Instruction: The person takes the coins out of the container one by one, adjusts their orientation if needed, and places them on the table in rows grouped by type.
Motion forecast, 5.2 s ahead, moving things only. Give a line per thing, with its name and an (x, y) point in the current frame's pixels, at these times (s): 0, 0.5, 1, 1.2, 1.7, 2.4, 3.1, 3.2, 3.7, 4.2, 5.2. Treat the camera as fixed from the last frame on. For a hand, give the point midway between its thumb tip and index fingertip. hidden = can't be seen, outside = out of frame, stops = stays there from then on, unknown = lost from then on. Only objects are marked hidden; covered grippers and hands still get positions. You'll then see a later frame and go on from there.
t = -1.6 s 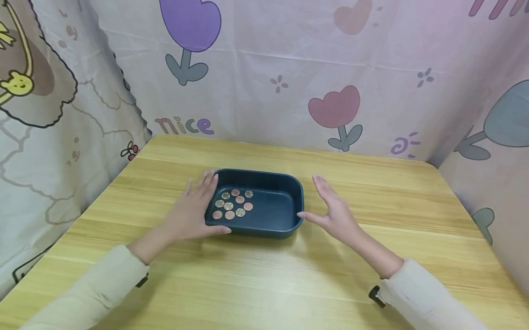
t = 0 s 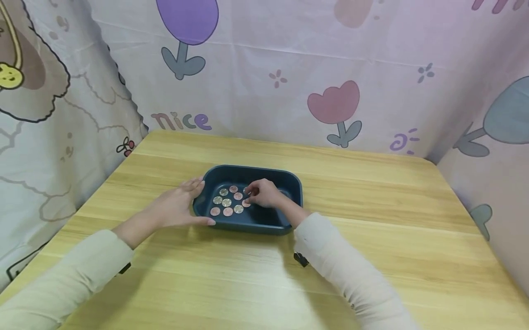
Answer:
copper coin: (246, 203) (246, 203) (249, 205) (251, 203) (267, 191) (319, 186) (323, 199) stops
right hand: (239, 199) (240, 203) (245, 203) (249, 201) (265, 190) (319, 188) (323, 201) (322, 201) (326, 192) (297, 179) (232, 202)

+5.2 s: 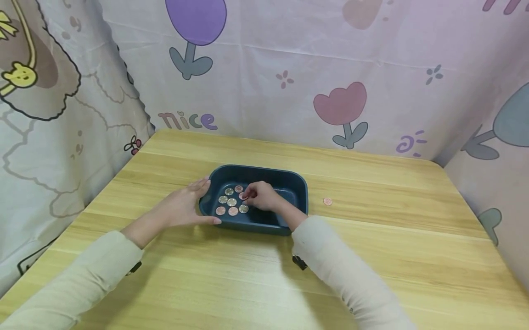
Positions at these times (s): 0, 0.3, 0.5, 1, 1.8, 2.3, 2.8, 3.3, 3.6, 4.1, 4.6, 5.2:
pale gold coin: (244, 209) (243, 208) (244, 209) (248, 208) (265, 195) (294, 198) (319, 205) (330, 220) stops
right hand: (238, 202) (236, 209) (237, 210) (243, 207) (263, 195) (293, 197) (319, 206) (330, 222) (331, 224) (331, 223) (320, 199) (278, 189)

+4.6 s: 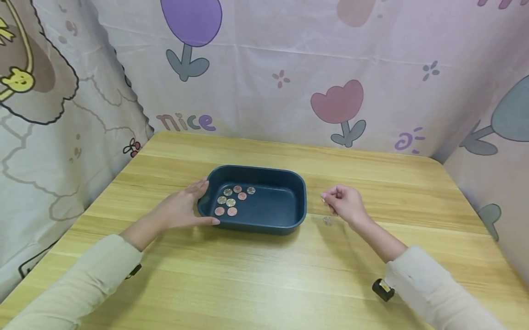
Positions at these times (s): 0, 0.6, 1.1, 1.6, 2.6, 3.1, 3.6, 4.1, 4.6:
copper coin: (232, 212) (232, 212) (232, 212) (232, 212) (243, 210) (254, 195) (280, 186) (318, 186) (343, 195)
right hand: (319, 198) (276, 189) (243, 192) (225, 206) (236, 210) (251, 195) (278, 186) (317, 188) (343, 197)

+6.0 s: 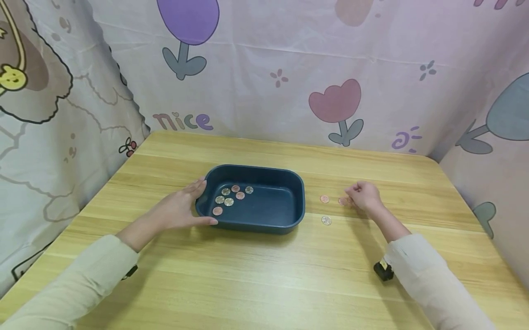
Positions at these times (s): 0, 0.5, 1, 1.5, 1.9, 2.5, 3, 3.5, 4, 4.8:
pale gold coin: (229, 202) (229, 202) (229, 202) (229, 202) (229, 202) (229, 203) (238, 210) (250, 204) (265, 202) (321, 208)
right hand: (344, 193) (313, 181) (268, 185) (237, 188) (221, 197) (221, 203) (233, 209) (247, 204) (262, 202) (322, 211)

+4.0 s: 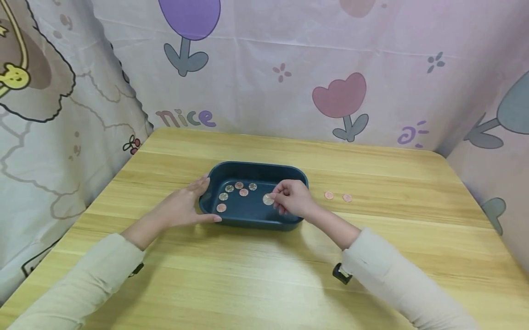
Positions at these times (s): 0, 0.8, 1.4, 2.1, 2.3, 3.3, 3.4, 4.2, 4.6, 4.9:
pale gold coin: (269, 199) (326, 205) (349, 218) stops
right hand: (266, 199) (327, 207) (349, 221) (351, 222) (351, 212) (275, 193) (269, 193) (217, 199) (212, 209) (216, 211)

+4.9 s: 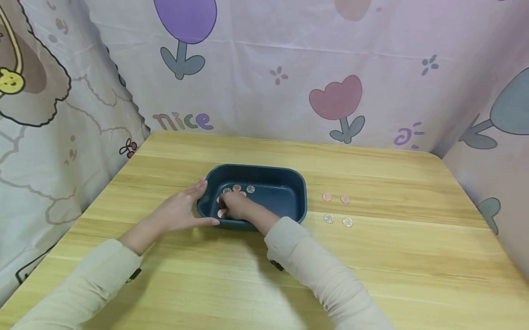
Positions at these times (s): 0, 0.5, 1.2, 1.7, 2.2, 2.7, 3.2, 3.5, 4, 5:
copper coin: (222, 213) (231, 211) (254, 197) (280, 191) (319, 189) (352, 196) (360, 200) stops
right hand: (214, 214) (226, 209) (251, 198) (278, 191) (320, 190) (353, 198) (360, 203) (362, 206) (364, 196) (288, 182)

